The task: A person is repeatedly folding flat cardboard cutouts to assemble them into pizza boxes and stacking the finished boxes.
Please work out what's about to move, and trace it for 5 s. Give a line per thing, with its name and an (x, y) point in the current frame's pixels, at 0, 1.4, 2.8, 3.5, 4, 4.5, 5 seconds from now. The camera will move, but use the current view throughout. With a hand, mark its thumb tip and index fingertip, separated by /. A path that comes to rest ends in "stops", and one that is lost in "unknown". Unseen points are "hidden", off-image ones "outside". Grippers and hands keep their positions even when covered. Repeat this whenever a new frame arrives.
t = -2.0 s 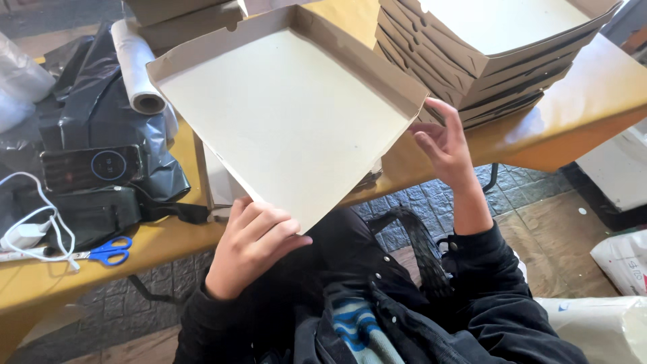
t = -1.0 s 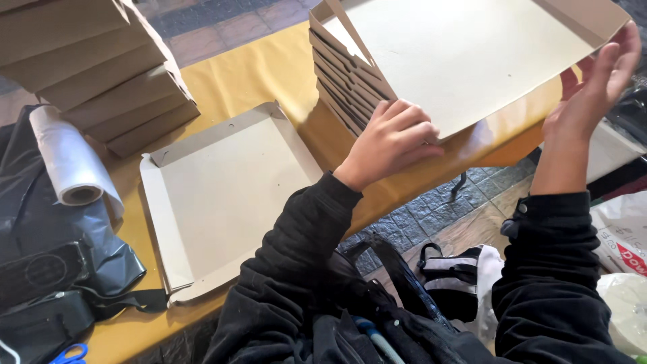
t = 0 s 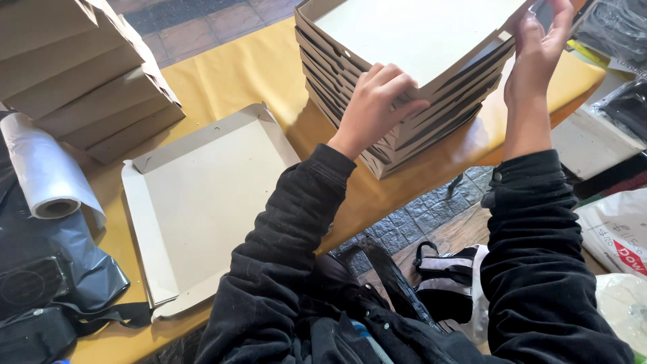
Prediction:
cardboard pizza box tray: (414, 25) (392, 65) stops
cardboard pizza box tray: (207, 205) (207, 205) (221, 207) (218, 207) stops
left hand: (428, 103)/(412, 92) (327, 192)/(324, 168) (258, 267)/(254, 259) (252, 265)/(249, 257) (242, 257)/(242, 255) (246, 255)/(244, 256) (248, 256)/(247, 254)
right hand: (529, 21)/outside (410, 115)/(415, 101) (337, 203)/(327, 196) (332, 206)/(327, 202) (312, 198)/(316, 192) (319, 202)/(320, 190) (308, 211)/(309, 198)

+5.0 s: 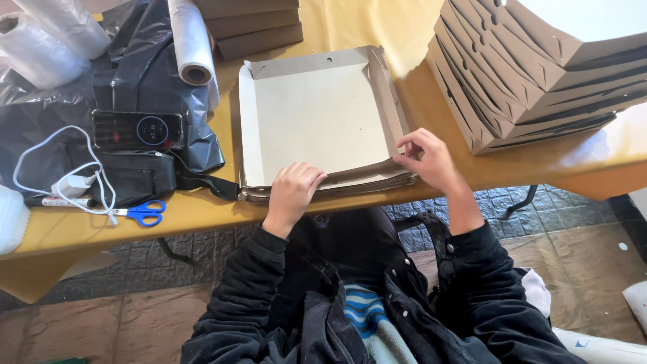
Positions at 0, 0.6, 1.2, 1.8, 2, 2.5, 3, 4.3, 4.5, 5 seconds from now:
cardboard pizza box tray: (320, 117) (321, 117) (318, 128) (313, 122) (313, 121) (313, 121) (315, 119) (345, 124) stops
left hand: (325, 177)/(323, 177) (266, 182)/(272, 183) (340, 218)/(343, 217) (336, 205)/(334, 202) (338, 203)/(334, 200) (341, 204)/(337, 194) (343, 210)/(339, 189) (274, 176)/(274, 172) (282, 182)/(283, 181) (330, 212)/(328, 207)
right hand: (393, 158)/(399, 146) (403, 149)/(406, 145) (409, 142)/(415, 120) (357, 215)/(347, 206) (350, 214)/(343, 206) (349, 214)/(345, 207) (341, 201)/(336, 197) (383, 201)/(385, 195) (407, 191)/(407, 186) (412, 166)/(408, 159)

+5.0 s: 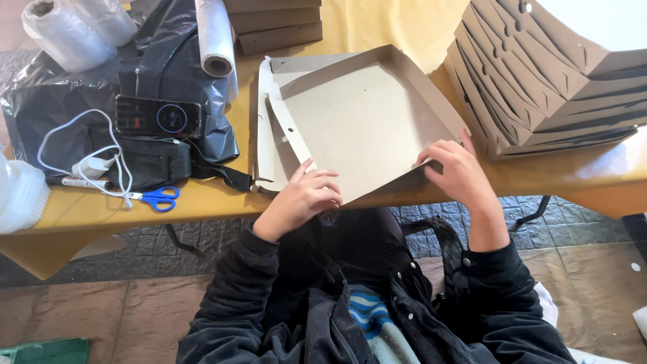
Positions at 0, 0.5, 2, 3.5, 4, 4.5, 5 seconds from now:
left hand: (340, 209)/(338, 204) (351, 206)/(355, 205) (346, 198)/(346, 190) (327, 213)/(340, 204) (330, 199)/(337, 186) (341, 207)/(353, 181) (326, 192)/(341, 175)
right hand: (424, 169)/(421, 161) (377, 202)/(371, 192) (349, 214)/(351, 205) (422, 170)/(420, 163) (347, 214)/(342, 206) (344, 203)/(337, 197) (343, 209)/(342, 190)

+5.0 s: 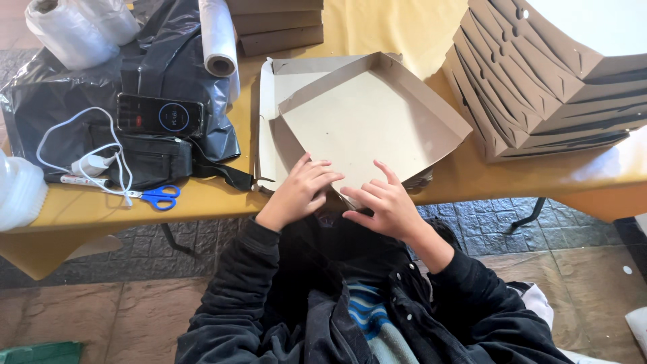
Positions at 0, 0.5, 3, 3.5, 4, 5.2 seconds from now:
cardboard pizza box tray: (372, 126) (353, 125) outside (623, 18) (624, 38) (624, 38)
cardboard pizza box tray: (278, 142) (278, 142) (278, 142) (278, 142) (278, 142) (350, 119)
left hand: (326, 194)/(342, 177) (308, 183)/(311, 174) (614, 45)/(631, 33) (593, 75)/(610, 53) (525, 121)/(545, 94) (385, 174)/(383, 175)
right hand: (344, 211)/(343, 192) (393, 202)/(390, 193) unknown

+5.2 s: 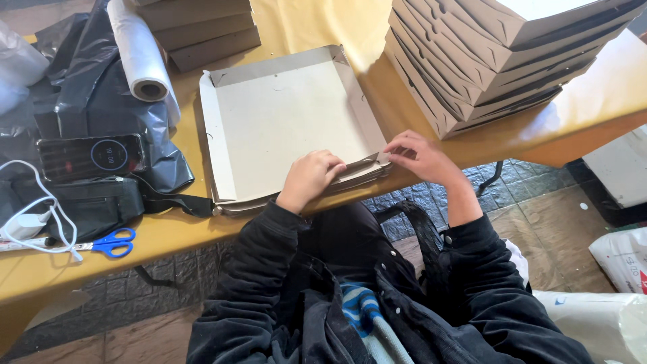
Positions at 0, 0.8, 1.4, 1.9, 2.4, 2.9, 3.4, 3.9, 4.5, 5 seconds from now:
left hand: (344, 168)/(343, 169) (355, 158)/(350, 161) (355, 158)/(351, 162) (350, 168)/(348, 168) (250, 201)/(256, 197) (292, 218)/(293, 215) (332, 210)/(337, 207) (331, 201)/(330, 189) (325, 204)/(328, 191) (282, 190)/(282, 185)
right hand: (388, 158)/(386, 150) (381, 144)/(386, 132) (378, 147)/(385, 131) (380, 148)/(381, 140) (383, 145)/(384, 142) (406, 128)/(407, 118) (377, 151)/(376, 127) (338, 214)/(333, 208) (329, 199)/(327, 194) (336, 202)/(338, 194)

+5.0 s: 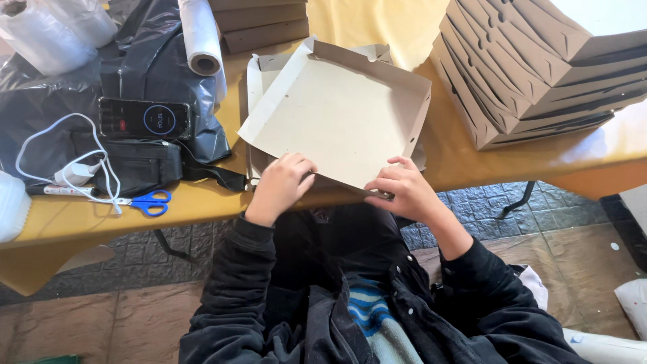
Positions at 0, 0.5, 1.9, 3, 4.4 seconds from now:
cardboard pizza box tray: (338, 113) (352, 118) (359, 116) (354, 120) (369, 117)
left hand: (313, 179)/(313, 174) (291, 191)/(296, 188) (342, 204)/(361, 180) (289, 195)/(306, 191) (346, 215)/(364, 173)
right hand: (365, 197)/(368, 189) (419, 174)/(417, 166) (347, 198)/(345, 193) (424, 176)/(423, 169) (343, 203)/(342, 197)

